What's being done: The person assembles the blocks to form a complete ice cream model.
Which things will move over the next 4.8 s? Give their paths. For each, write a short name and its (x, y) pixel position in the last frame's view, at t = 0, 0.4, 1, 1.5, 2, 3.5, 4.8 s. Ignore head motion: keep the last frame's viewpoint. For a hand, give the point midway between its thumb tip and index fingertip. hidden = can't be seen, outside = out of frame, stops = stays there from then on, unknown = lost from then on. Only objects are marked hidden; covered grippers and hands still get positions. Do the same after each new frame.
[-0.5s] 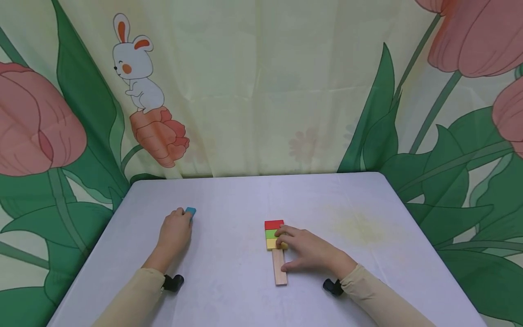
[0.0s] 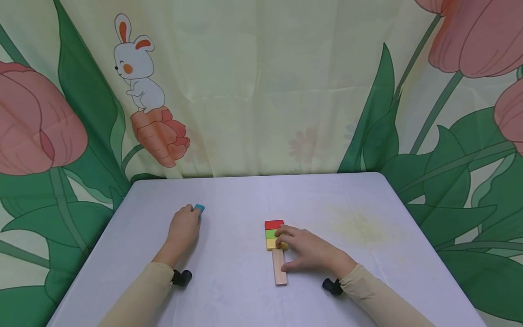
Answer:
blue rectangular block: (199, 209) (207, 207) (218, 206) (229, 205) (238, 205) (270, 211) (271, 213)
left hand: (199, 219) (206, 217) (218, 215) (229, 214) (238, 214) (268, 220) (261, 212)
right hand: (281, 261) (281, 261) (281, 261) (281, 262) (281, 261) (280, 261) (292, 213)

